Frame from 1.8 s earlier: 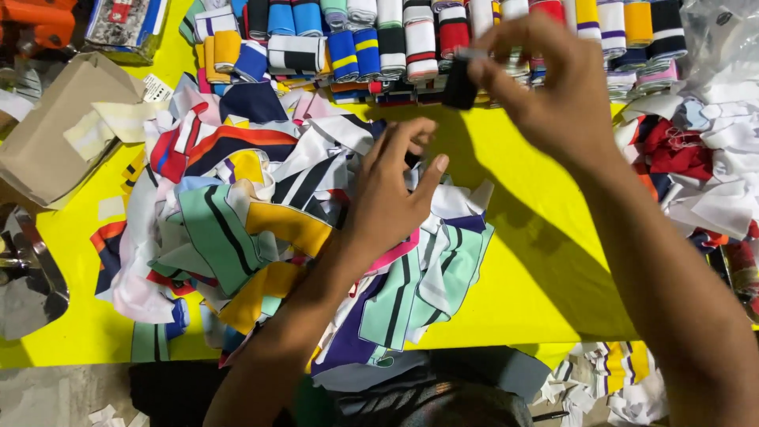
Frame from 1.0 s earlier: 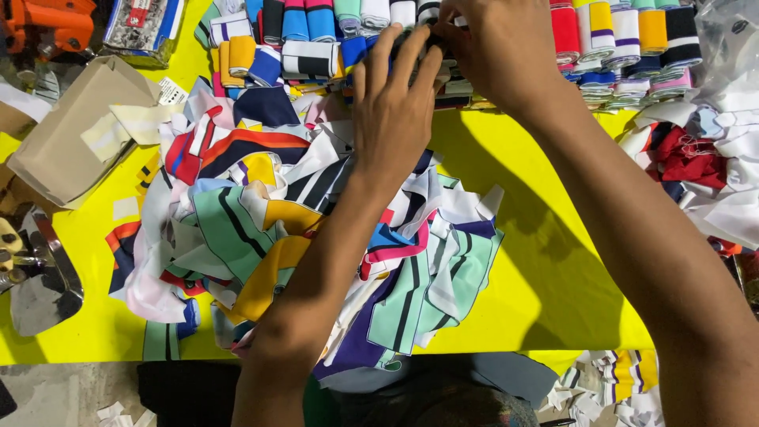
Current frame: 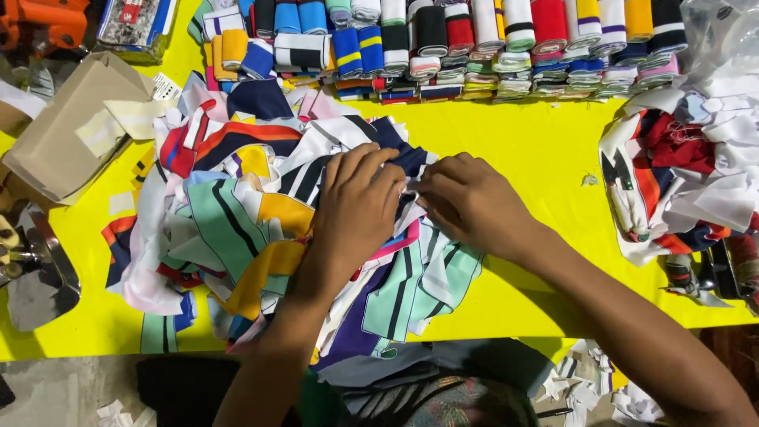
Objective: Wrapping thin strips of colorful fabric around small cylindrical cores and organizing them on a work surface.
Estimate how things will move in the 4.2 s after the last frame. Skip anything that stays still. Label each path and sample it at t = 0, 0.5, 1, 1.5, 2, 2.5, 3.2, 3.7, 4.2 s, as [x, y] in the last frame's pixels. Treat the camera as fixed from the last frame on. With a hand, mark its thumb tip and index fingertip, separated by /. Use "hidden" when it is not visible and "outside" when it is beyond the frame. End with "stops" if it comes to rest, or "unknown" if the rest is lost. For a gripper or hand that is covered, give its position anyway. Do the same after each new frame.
navy and white fabric strip with pale blue back: [410, 172] [424, 170] [499, 171] [498, 168] [484, 139] [463, 178] [515, 213] [463, 138] [489, 150]
left hand: [400, 183]/[402, 175] [412, 174]/[422, 169] [475, 212]/[463, 166] [501, 229]/[510, 226] [476, 152]/[471, 104] [433, 120]/[417, 86] [475, 132]/[471, 83] [473, 129]/[452, 44] [466, 211]/[476, 152]
right hand: [427, 203]/[419, 191] [438, 190]/[423, 184] [507, 149]/[514, 139] [517, 136]/[504, 124] [528, 166]/[465, 137] [496, 251]/[499, 112] [564, 280]/[551, 231] [497, 199]/[480, 196] [498, 114]/[469, 122]

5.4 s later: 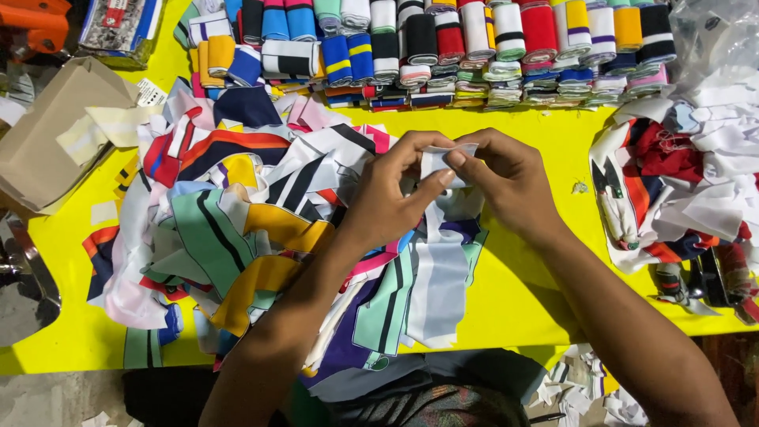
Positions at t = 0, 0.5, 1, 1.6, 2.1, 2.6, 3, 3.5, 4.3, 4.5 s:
left hand: [447, 170]/[451, 145] [433, 160]/[437, 148] [422, 158]/[438, 146] [438, 163]/[441, 155] [445, 166]/[448, 159] [436, 156]/[444, 155] [435, 154]/[442, 150] [442, 164]/[443, 155] [429, 162]/[442, 151] [422, 164]/[442, 159]
right hand: [459, 159]/[446, 147] [465, 164]/[455, 141] [479, 163]/[458, 146] [461, 165]/[453, 146] [460, 165]/[453, 150] [468, 161]/[457, 149] [470, 157]/[457, 143] [467, 163]/[458, 147] [470, 165]/[461, 150] [470, 167]/[461, 158]

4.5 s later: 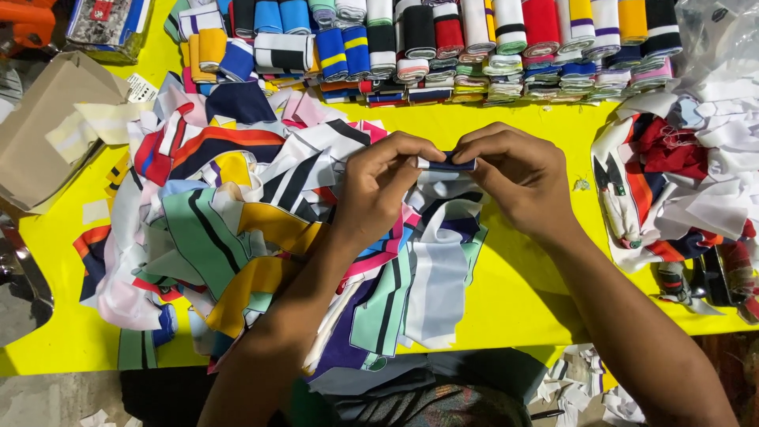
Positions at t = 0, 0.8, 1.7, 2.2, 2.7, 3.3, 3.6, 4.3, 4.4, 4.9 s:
navy and white fabric strip with pale blue back: [447, 165] [447, 156] [448, 160] [451, 168] [449, 157] stops
left hand: [419, 162]/[440, 157] [435, 162]/[439, 140] [429, 162]/[442, 150] [437, 166]/[445, 159] [438, 165]/[442, 141] [438, 160]/[440, 149] [436, 160]/[438, 147] [433, 161]/[433, 140] [436, 163]/[435, 141] [434, 159]/[437, 148]
right hand: [468, 165]/[459, 156] [460, 169]/[453, 139] [464, 164]/[457, 148] [470, 162]/[454, 154] [460, 170]/[451, 149] [460, 168]/[451, 147] [461, 167]/[449, 146] [467, 157]/[459, 133] [467, 159]/[458, 132] [465, 164]/[452, 134]

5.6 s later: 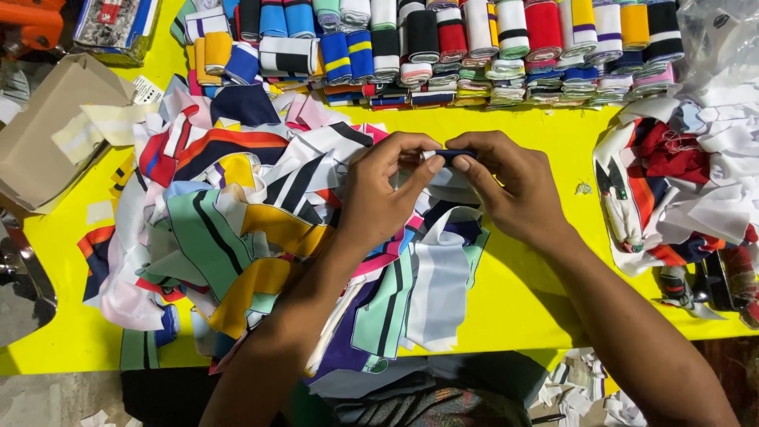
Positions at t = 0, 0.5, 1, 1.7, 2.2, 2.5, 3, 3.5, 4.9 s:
right hand: [465, 165]/[453, 140] [465, 168]/[454, 146] [464, 167]/[451, 149] [464, 169]/[453, 145] [476, 168]/[463, 152] [461, 166]/[453, 144] [461, 165]/[453, 146] [463, 165]/[452, 150] [463, 163]/[459, 144]

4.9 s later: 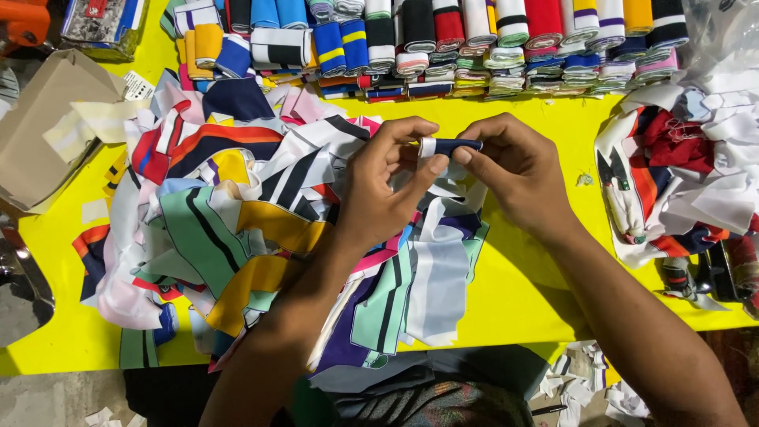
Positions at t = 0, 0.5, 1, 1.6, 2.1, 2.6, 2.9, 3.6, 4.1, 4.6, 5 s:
navy and white fabric strip with pale blue back: [451, 147] [446, 152] [476, 134] [481, 126] [454, 147] [448, 154] [447, 147] [451, 148] [446, 151] stops
left hand: [438, 160]/[434, 134] [438, 152]/[440, 143] [460, 177]/[438, 176] [451, 201]/[457, 146] [431, 155]/[437, 139] [433, 157]/[437, 145] [433, 155]/[434, 134] [438, 155]/[439, 143] [433, 158]/[434, 136] [455, 178]/[445, 122] [453, 176]/[441, 116]
right hand: [461, 157]/[457, 138] [461, 157]/[453, 141] [489, 136]/[489, 121] [499, 127]/[502, 118] [468, 154]/[462, 132] [474, 165]/[458, 146] [461, 157]/[450, 129] [463, 159]/[454, 140] [469, 163]/[455, 137] [460, 162]/[447, 142] [459, 160]/[447, 141]

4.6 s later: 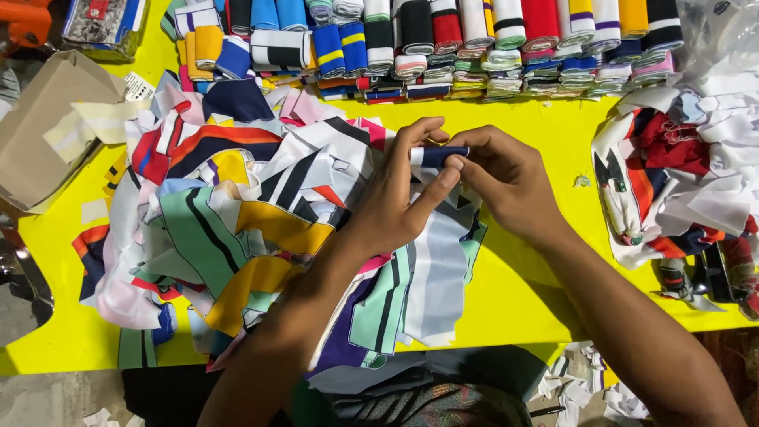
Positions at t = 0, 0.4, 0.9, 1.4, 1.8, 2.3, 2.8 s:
left hand: [451, 178]/[441, 123] [449, 176]/[438, 117] [430, 150]/[438, 139] [431, 157]/[434, 132] [433, 154]/[432, 129] [436, 159]/[436, 142] [429, 163]/[437, 143]

